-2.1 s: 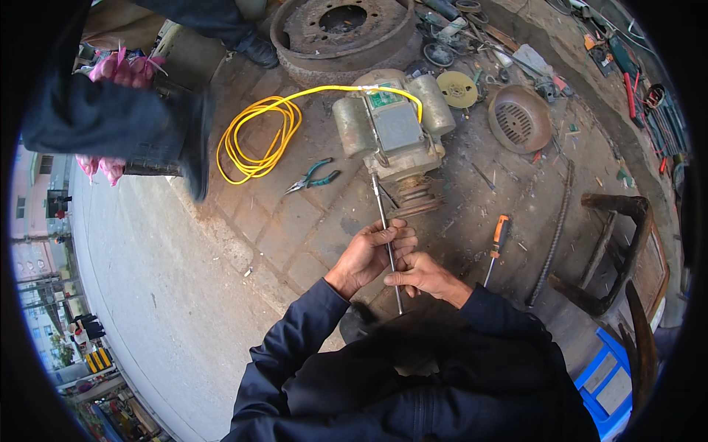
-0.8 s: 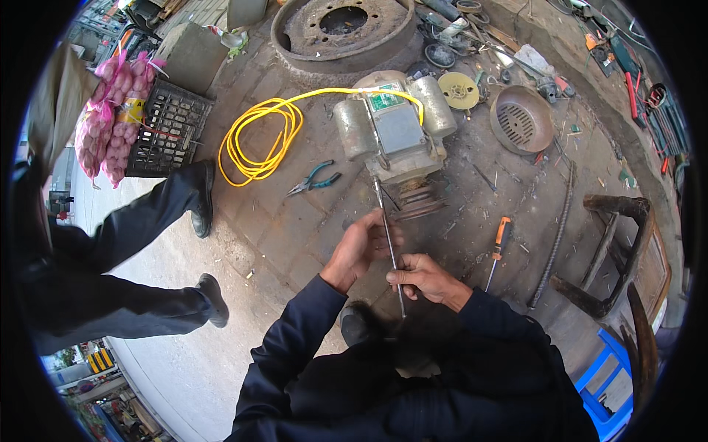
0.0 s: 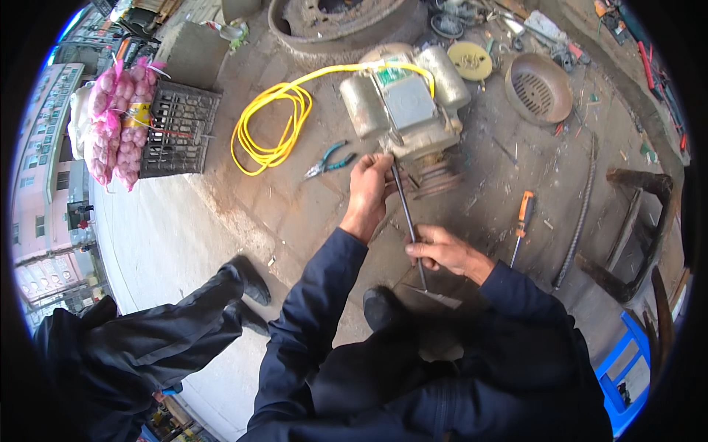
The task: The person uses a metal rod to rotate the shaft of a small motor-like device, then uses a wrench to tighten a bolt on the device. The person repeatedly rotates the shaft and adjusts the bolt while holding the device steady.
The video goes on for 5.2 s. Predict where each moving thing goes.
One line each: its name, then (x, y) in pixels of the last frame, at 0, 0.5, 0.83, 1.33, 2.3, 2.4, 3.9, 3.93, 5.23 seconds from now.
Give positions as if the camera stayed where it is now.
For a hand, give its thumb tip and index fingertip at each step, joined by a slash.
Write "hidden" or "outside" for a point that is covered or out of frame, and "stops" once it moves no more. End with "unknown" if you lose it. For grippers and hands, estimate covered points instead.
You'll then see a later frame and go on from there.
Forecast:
T-handle socket wrench: (408, 221) (410, 220) (411, 231) (458, 249) (502, 161) (498, 144) (444, 7) (439, 7) outside
electric motor with pulley: (407, 110) (407, 110) (407, 110) (407, 110) (405, 107) (404, 108) (415, 97) (411, 93) (410, 81)
left hand: (388, 156)/(389, 159) (384, 158)/(387, 159) (390, 158)/(392, 163) (416, 211)/(413, 214) (435, 197)/(419, 166) (437, 193)/(424, 164) (438, 108)/(411, 87) (433, 106)/(405, 84) (419, 79)/(403, 60)
right hand: (409, 249)/(407, 248) (406, 241)/(413, 252) (407, 249)/(415, 265) (447, 265)/(443, 283) (481, 193)/(474, 201) (477, 172)/(469, 169) (457, 73)/(444, 69) (450, 69)/(438, 66) outside/(496, 10)

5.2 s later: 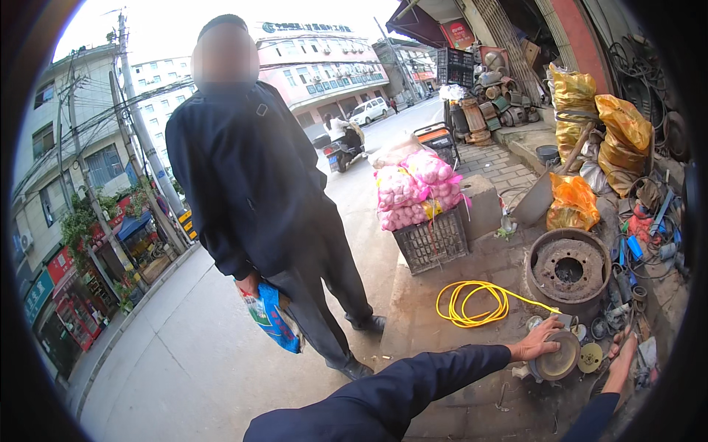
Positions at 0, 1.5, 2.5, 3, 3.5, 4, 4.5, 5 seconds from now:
T-handle socket wrench: (633, 315) (578, 384) (598, 383) (585, 385) (570, 387) (568, 378) (584, 374) (589, 369)
electric motor with pulley: (553, 346) (556, 348) (565, 348) (563, 345) (561, 349) (562, 346) (569, 339) (573, 339)
left hand: (557, 348)/(560, 333) (574, 343)/(579, 332) (581, 343)/(582, 333) (580, 342)/(582, 333) (574, 350)/(579, 340) (579, 346)/(581, 331) (591, 328)/(590, 327) (591, 325)/(591, 325)
right hand: (634, 323)/(626, 329) (603, 386)/(600, 390) (613, 380)/(619, 377) unknown

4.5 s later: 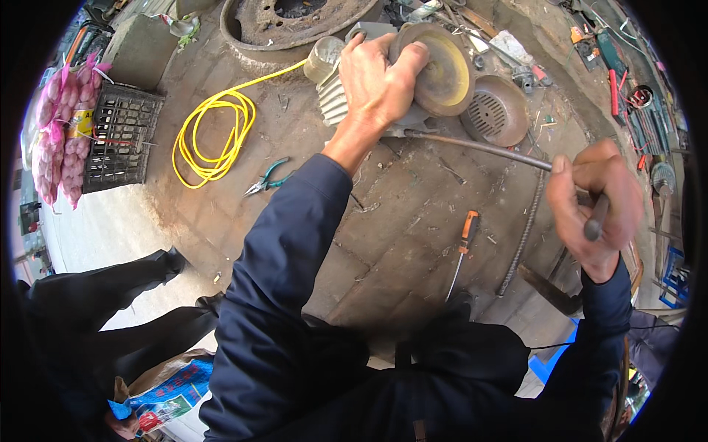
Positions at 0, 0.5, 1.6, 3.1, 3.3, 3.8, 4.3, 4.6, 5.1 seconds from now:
T-handle socket wrench: (498, 151) (512, 146) (523, 105) (503, 133) (504, 124) (504, 115) (509, 119) (505, 121) (504, 98)
electric motor with pulley: (382, 80) (390, 77) (377, 68) (383, 52) (388, 55) (391, 63) stops
left hand: (425, 48)/(413, 48) (420, 44)/(411, 43) (434, 30)/(416, 26) (435, 40)/(421, 41) (442, 54)/(418, 41) (435, 86)/(423, 37) (433, 86)/(419, 41) (432, 87)/(420, 43) (431, 84)/(421, 38)
right hand: (558, 162)/(582, 180) (564, 134)/(583, 157) (640, 111)/(616, 68) (578, 143)/(562, 150) (581, 129)/(564, 139) (581, 116)/(561, 126) (581, 115)/(564, 130) (578, 120)/(565, 131) (563, 75)/(557, 85)

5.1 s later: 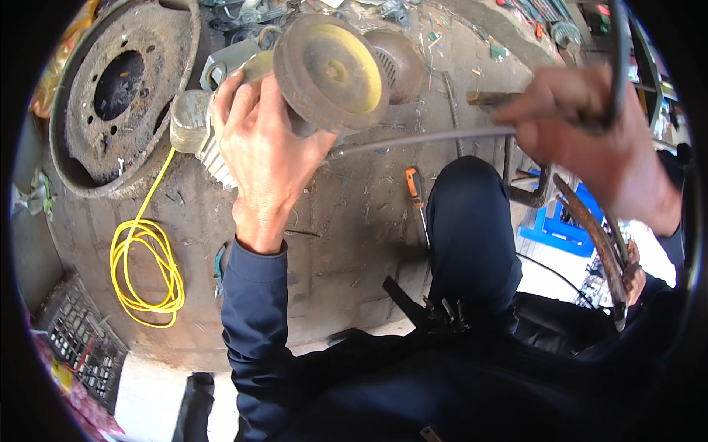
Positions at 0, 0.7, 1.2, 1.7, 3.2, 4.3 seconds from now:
T-handle socket wrench: (454, 134) (466, 139) (455, 138) (459, 144) (448, 134) (467, 159)
electric motor with pulley: (274, 110) (269, 120) (268, 118) (267, 123) (262, 106) (273, 111)
left hand: (329, 109)/(293, 63) (329, 104)/(285, 66) (324, 107)/(283, 66) (330, 104)/(288, 62) (340, 102)/(291, 59) (311, 103)/(266, 63)
right hand: (526, 94)/(513, 98) (535, 132)/(519, 132) (529, 127)/(510, 128) (536, 122)/(526, 129) (529, 125)/(525, 127) (503, 165)/(498, 165)

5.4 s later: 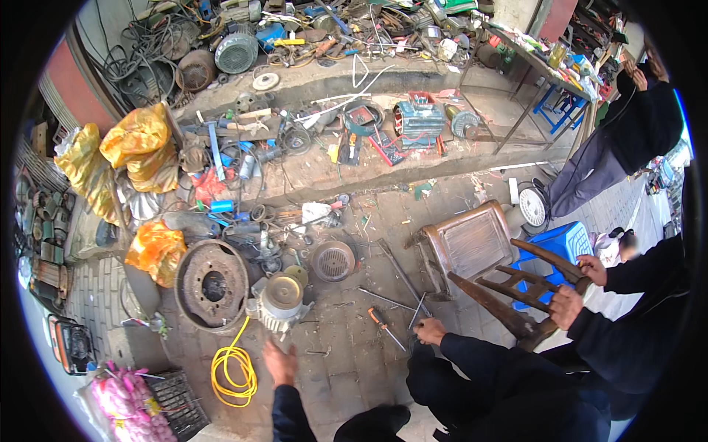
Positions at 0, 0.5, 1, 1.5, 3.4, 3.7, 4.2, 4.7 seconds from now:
small open-end wrench: hidden hidden hidden hidden hidden (383, 65) (385, 62) (400, 42)
left hand: (295, 348)/(268, 337) (382, 385)/(380, 380) (264, 374)/(274, 375) (237, 261)/(245, 265) (385, 34)/(386, 38) (392, 30)/(395, 34) (390, 27)/(390, 30) (384, 26)/(382, 22)
right hand: (415, 328)/(416, 332) (363, 389)/(349, 396) (498, 337)/(497, 348) (494, 260)/(495, 267) (382, 65)/(388, 67) (383, 63)/(388, 66) (383, 59)/(390, 64) (401, 40)/(403, 41)

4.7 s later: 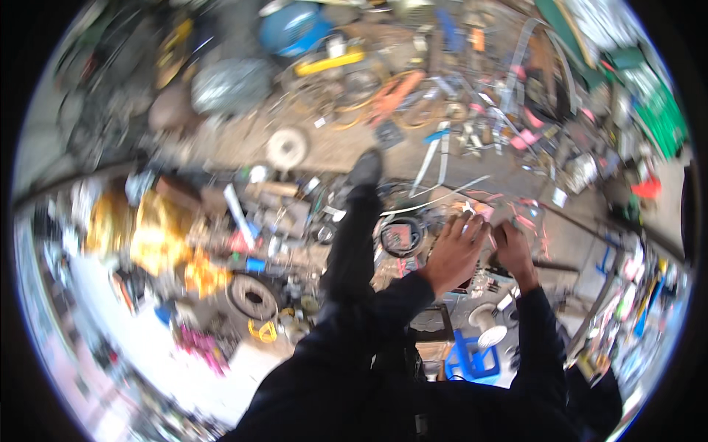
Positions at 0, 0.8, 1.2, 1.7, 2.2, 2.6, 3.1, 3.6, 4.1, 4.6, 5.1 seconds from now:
small open-end wrench: (493, 232) (400, 355) (338, 376) (329, 395) (329, 365) (314, 342) (309, 338) (308, 337) (306, 337) (307, 333) (310, 332)
left hand: (472, 251)/(483, 228) (398, 368)/(404, 369) (338, 391)/(343, 384) (308, 397)/(309, 392) (293, 363)/(283, 355) (303, 339)/(290, 331) (302, 332)/(289, 331) stops
right hand: (497, 230)/(498, 231) (404, 333)/(399, 336) (339, 368)/(336, 368) (325, 391)/(325, 390) (328, 361)/(327, 364) (313, 339)/(311, 339) (308, 335)/(306, 336) (307, 335)/(305, 335) (305, 333)/(302, 334) (307, 331)/(303, 331) (309, 329)/(307, 331)

